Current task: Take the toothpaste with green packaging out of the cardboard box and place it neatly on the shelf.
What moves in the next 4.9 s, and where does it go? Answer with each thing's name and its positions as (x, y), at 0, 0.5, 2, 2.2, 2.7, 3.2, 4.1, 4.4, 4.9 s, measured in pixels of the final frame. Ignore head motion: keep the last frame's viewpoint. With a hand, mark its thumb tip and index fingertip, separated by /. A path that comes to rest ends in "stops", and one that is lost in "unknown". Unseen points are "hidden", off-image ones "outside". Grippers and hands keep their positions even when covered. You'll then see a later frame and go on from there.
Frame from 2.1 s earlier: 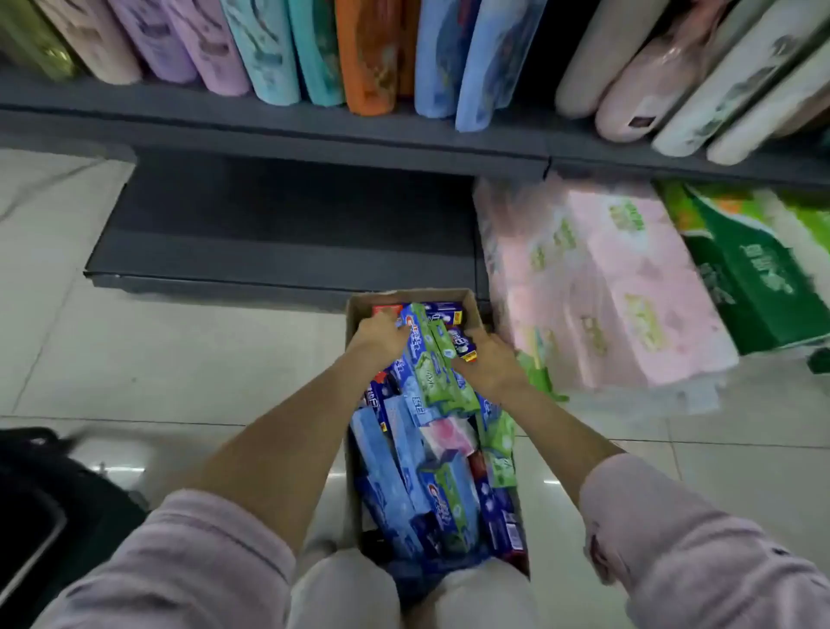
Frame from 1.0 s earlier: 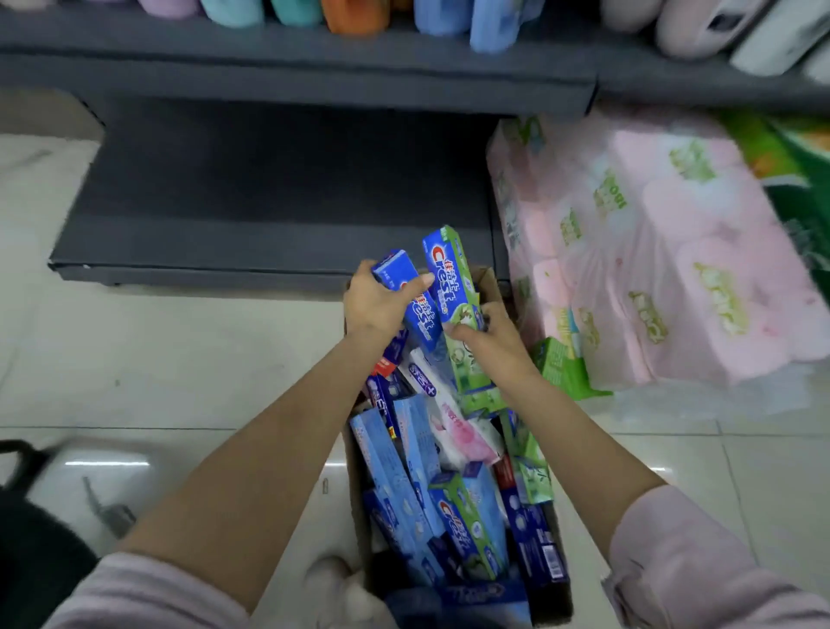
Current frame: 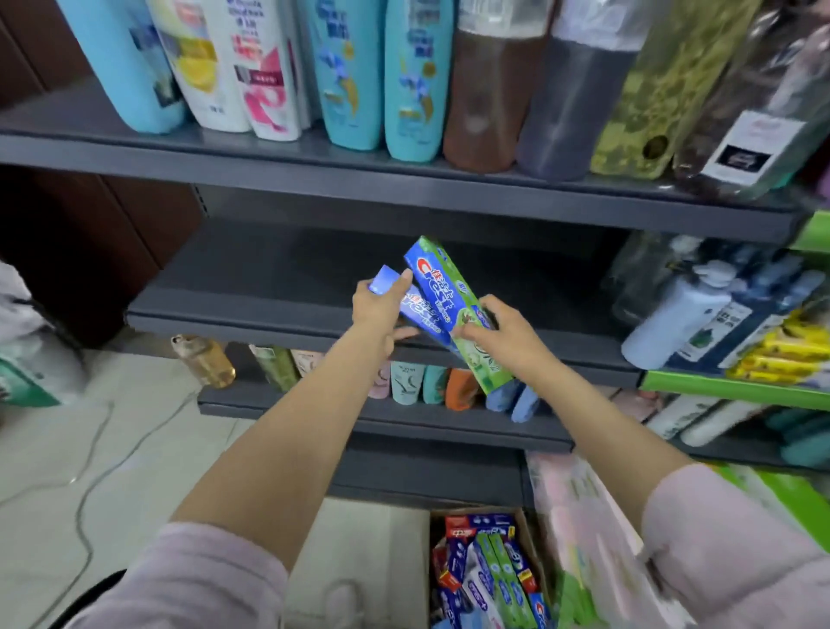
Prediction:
blue Crest toothpaste box: (412, 307) (325, 261) (227, 248) (235, 232) (251, 199) (267, 208) stops
green and blue Crest toothpaste box: (456, 314) (366, 271) (239, 273) (238, 240) (251, 217) (264, 225) (251, 226) stops
left hand: (413, 272)/(394, 284) (319, 241)/(305, 240) (204, 242)/(210, 247) (200, 221)/(203, 226) (235, 197)/(237, 192) (242, 217)/(244, 207) (269, 252)/(276, 252) (362, 389)/(365, 392) (474, 511)/(476, 510)
right hand: (453, 326)/(468, 323) (366, 260)/(367, 274) (243, 280)/(248, 252) (244, 247)/(247, 222) (257, 221)/(255, 197) (278, 234)/(282, 209) (289, 264)/(291, 256) (391, 417)/(398, 407) (492, 573)/(509, 554)

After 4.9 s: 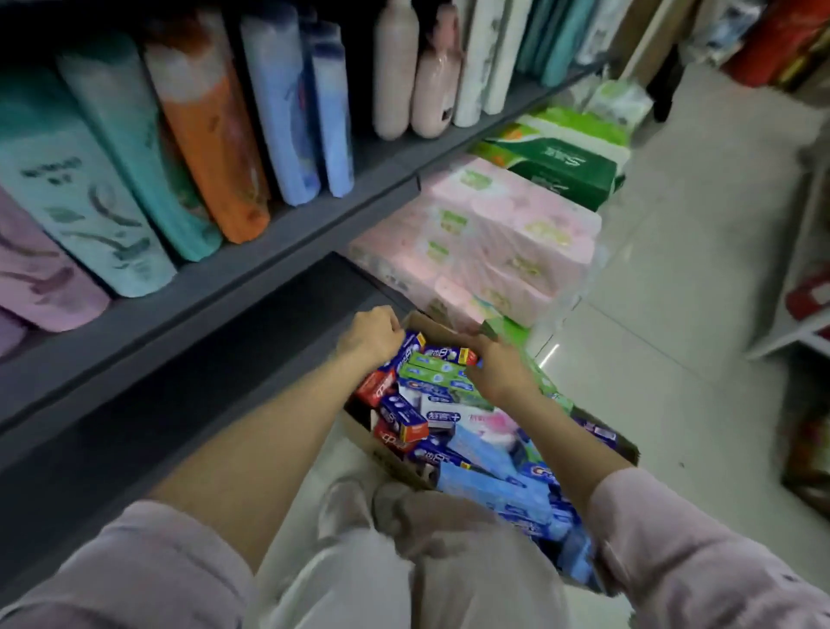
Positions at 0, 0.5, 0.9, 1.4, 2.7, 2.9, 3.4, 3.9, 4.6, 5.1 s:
green and blue Crest toothpaste box: (432, 376) (432, 376) (442, 391) (393, 330) hidden hidden hidden hidden hidden hidden
green and blue Crest toothpaste box: (438, 364) (438, 364) (456, 384) (471, 330) hidden hidden hidden hidden hidden hidden
left hand: (398, 329)/(397, 330) (426, 380)/(438, 363) (427, 388)/(436, 367) (394, 329)/(375, 335) unknown
right hand: (468, 366)/(464, 334) (465, 400)/(477, 367) (444, 405)/(468, 378) (463, 324)/(458, 335) unknown

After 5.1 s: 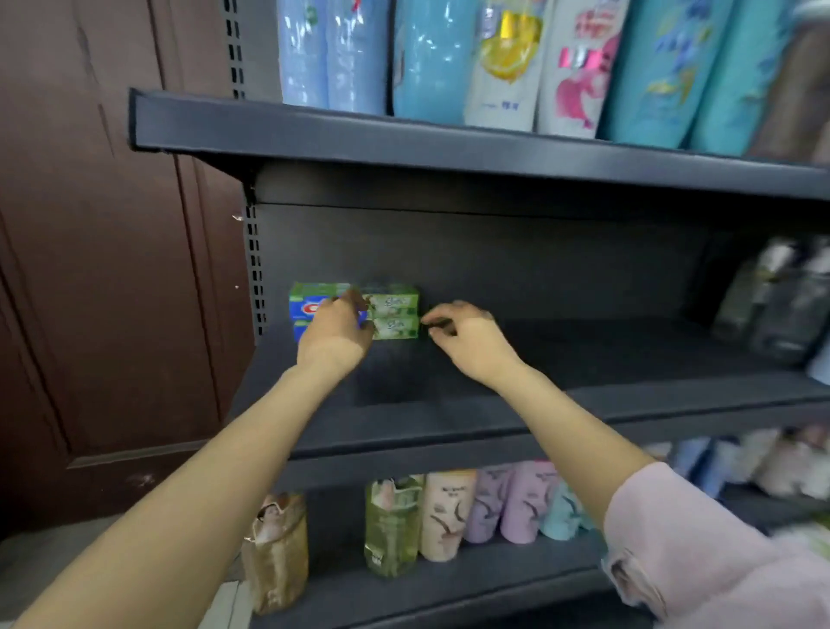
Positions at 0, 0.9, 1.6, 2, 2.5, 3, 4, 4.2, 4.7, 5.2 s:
green and blue Crest toothpaste box: hidden outside outside outside outside outside (488, 401) (424, 383) (364, 330) (366, 308)
green and blue Crest toothpaste box: outside outside outside outside outside outside (548, 387) (488, 372) (425, 339) (381, 344)
left hand: (361, 320)/(360, 306) outside outside outside outside outside (462, 415)/(472, 369) (412, 402)/(414, 359) (343, 337)/(351, 309) (319, 336)/(324, 313)
right hand: (433, 329)/(422, 322) outside outside outside outside outside (553, 380)/(538, 408) (486, 366)/(484, 386) (430, 346)/(441, 334) (412, 352)/(411, 322)

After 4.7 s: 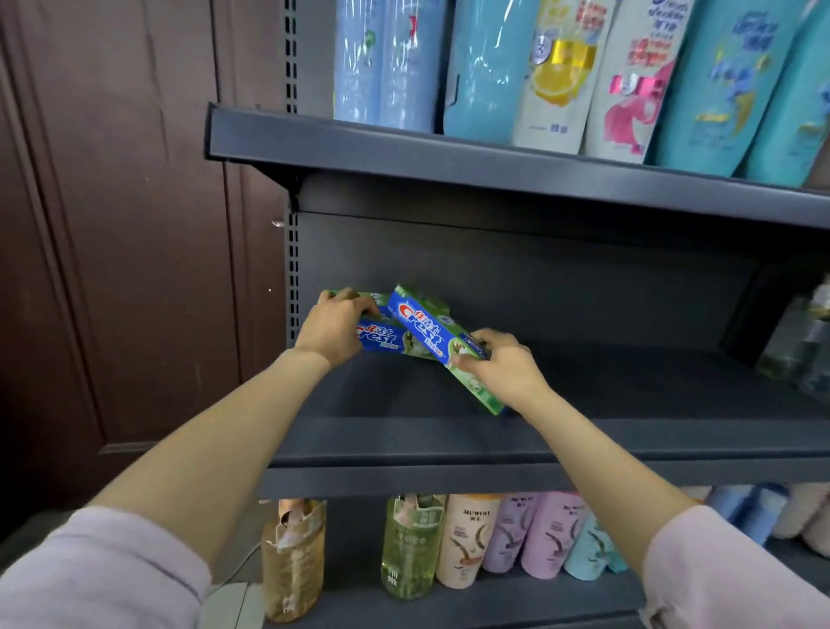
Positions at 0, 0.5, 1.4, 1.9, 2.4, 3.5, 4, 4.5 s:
green and blue Crest toothpaste box: (385, 335) (388, 314) (374, 321) (392, 320) (415, 339) stops
green and blue Crest toothpaste box: (445, 348) (400, 350) (375, 347) (390, 352) stops
left hand: (364, 341)/(373, 314) (341, 339)/(346, 317) (349, 321)/(352, 293) (375, 319)/(369, 292) (687, 538)/(681, 530) outside outside outside
right hand: (449, 355)/(460, 343) (430, 360)/(431, 331) (410, 315)/(405, 296) (426, 322)/(421, 300) (731, 579)/(719, 563) outside outside outside

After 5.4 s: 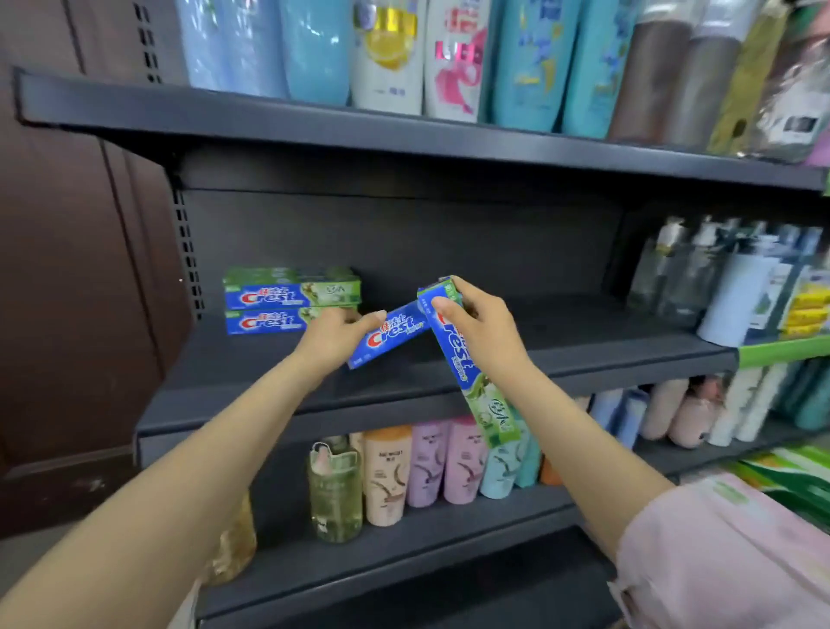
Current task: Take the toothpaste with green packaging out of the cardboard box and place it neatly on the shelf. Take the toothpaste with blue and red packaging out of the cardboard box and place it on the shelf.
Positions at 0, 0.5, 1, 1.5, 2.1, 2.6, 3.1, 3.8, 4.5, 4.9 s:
blue Crest toothpaste box: (389, 333) (249, 291) (269, 318) (278, 327) (248, 260) (256, 328) (280, 326) (254, 324) (267, 322) (267, 322)
green and blue Crest toothpaste box: (469, 363) (343, 294) (362, 301) (338, 297) (343, 306) (345, 310) (337, 304) (282, 301) (262, 300) (261, 295)
left hand: (384, 312)/(377, 339) (295, 310)/(292, 303) (266, 315)/(242, 303) (229, 332)/(244, 308) (271, 308)/(259, 309) (259, 318)/(247, 287) (261, 315)/(283, 300) (231, 293)/(224, 280) (242, 300)/(216, 282) (235, 300)/(213, 274)
right hand: (436, 296)/(436, 285) (314, 280)/(324, 250) (307, 289)/(312, 258) (285, 294)/(287, 261) (289, 298)/(293, 266) (292, 301)/(297, 269) (287, 303)/(290, 272) (315, 315)/(311, 284) (303, 309)/(301, 274) (299, 314)/(301, 275)

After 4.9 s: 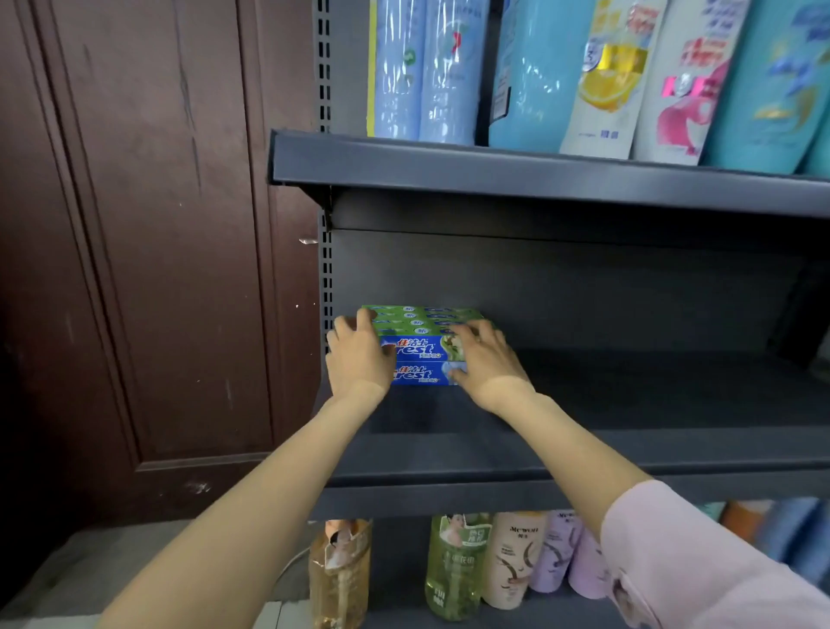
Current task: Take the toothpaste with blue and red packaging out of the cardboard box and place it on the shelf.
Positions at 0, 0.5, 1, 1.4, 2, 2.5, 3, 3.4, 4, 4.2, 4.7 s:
green and blue Crest toothpaste box: (421, 345) (394, 334) stops
red and dark blue toothpaste box: hidden hidden outside outside outside outside outside outside outside outside (520, 362)
light blue Crest toothpaste box: hidden hidden hidden outside outside outside outside outside outside outside (595, 421)
left hand: (389, 346)/(369, 317) (695, 499)/(705, 499) outside outside outside outside outside outside outside outside (482, 322)/(465, 331)
right hand: (451, 365)/(452, 323) (759, 548)/(741, 541) outside outside outside outside outside outside outside outside (620, 343)/(639, 324)

